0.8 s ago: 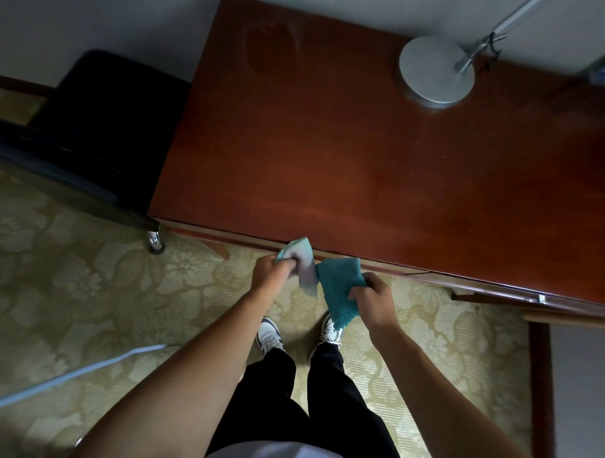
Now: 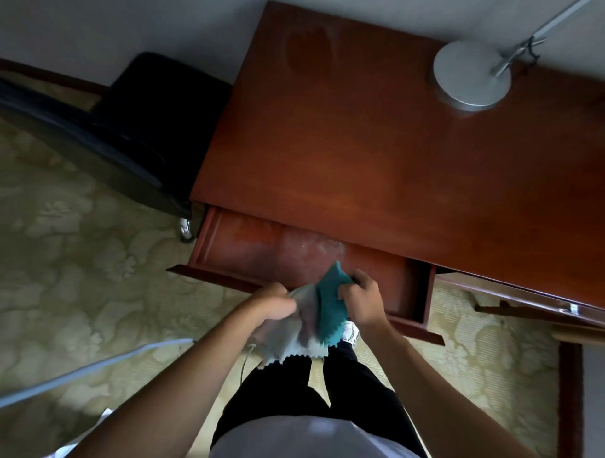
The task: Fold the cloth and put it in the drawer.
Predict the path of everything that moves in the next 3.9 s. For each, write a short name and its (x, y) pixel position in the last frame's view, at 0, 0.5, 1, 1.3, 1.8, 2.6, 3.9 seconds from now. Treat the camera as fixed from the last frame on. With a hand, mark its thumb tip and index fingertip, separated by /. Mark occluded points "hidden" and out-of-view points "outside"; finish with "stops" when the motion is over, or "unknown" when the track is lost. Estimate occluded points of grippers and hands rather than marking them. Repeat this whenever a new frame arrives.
white and pink cloth: (293, 328) (285, 295) (272, 331) (262, 295) (229, 254) (219, 263) (219, 263)
teal cloth: (332, 302) (339, 296) (324, 328) (302, 306) (268, 275) (273, 277) (273, 277)
reddish wooden desk drawer: (310, 271) (308, 271) (304, 291) (303, 291) (303, 291) (303, 296) (313, 256)
left hand: (295, 311)/(290, 315) (289, 279)/(283, 281) (279, 305)/(267, 305) (266, 275)/(258, 278) (215, 270)/(204, 256) (244, 327)/(219, 331) (269, 243)/(277, 257)
right hand: (340, 295)/(340, 289) (352, 303)/(350, 295) (341, 333)/(340, 332) (314, 313)/(305, 308) (272, 301)/(280, 296) (254, 350)/(260, 327) (318, 264)/(310, 285)

